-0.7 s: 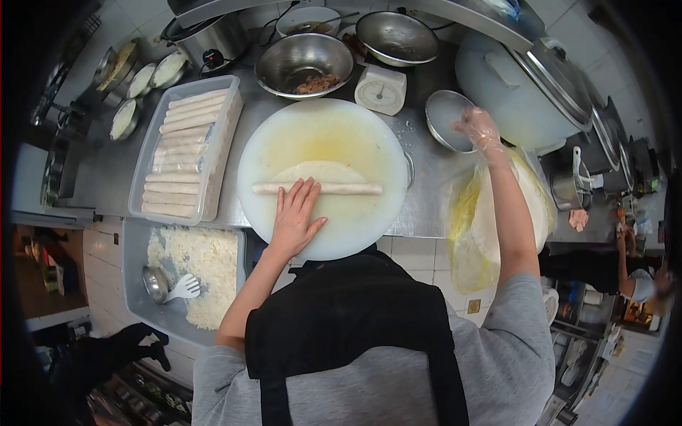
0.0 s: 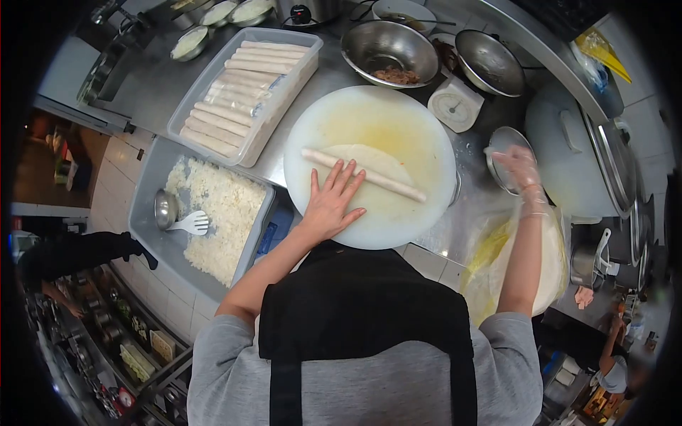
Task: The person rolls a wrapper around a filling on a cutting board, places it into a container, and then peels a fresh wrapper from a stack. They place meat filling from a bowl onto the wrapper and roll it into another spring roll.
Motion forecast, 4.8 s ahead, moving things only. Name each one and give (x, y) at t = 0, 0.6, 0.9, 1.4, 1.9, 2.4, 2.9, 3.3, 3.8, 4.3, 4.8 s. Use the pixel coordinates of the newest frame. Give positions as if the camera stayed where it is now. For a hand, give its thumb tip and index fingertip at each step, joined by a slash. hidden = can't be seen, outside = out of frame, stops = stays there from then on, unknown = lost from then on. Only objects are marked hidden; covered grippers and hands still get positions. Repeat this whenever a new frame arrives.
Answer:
right hand: (493, 157)/(507, 164) (402, 178)/(409, 162) (395, 169)/(408, 155) (350, 156)/(362, 142) (372, 163)/(387, 149) (512, 170)/(525, 170) (341, 150)/(357, 139) (324, 150)/(341, 134) (376, 145)/(393, 139) (507, 167)/(521, 174) (345, 151)/(359, 142)

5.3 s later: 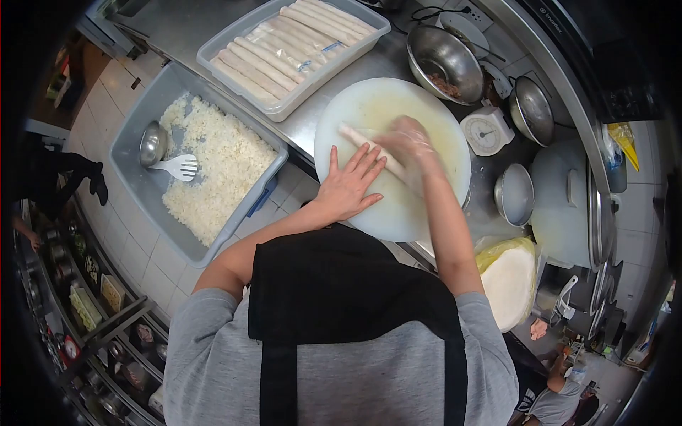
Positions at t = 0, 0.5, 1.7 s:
right hand: (377, 143)/(391, 136) (395, 150)/(413, 142) (415, 171)/(413, 162)

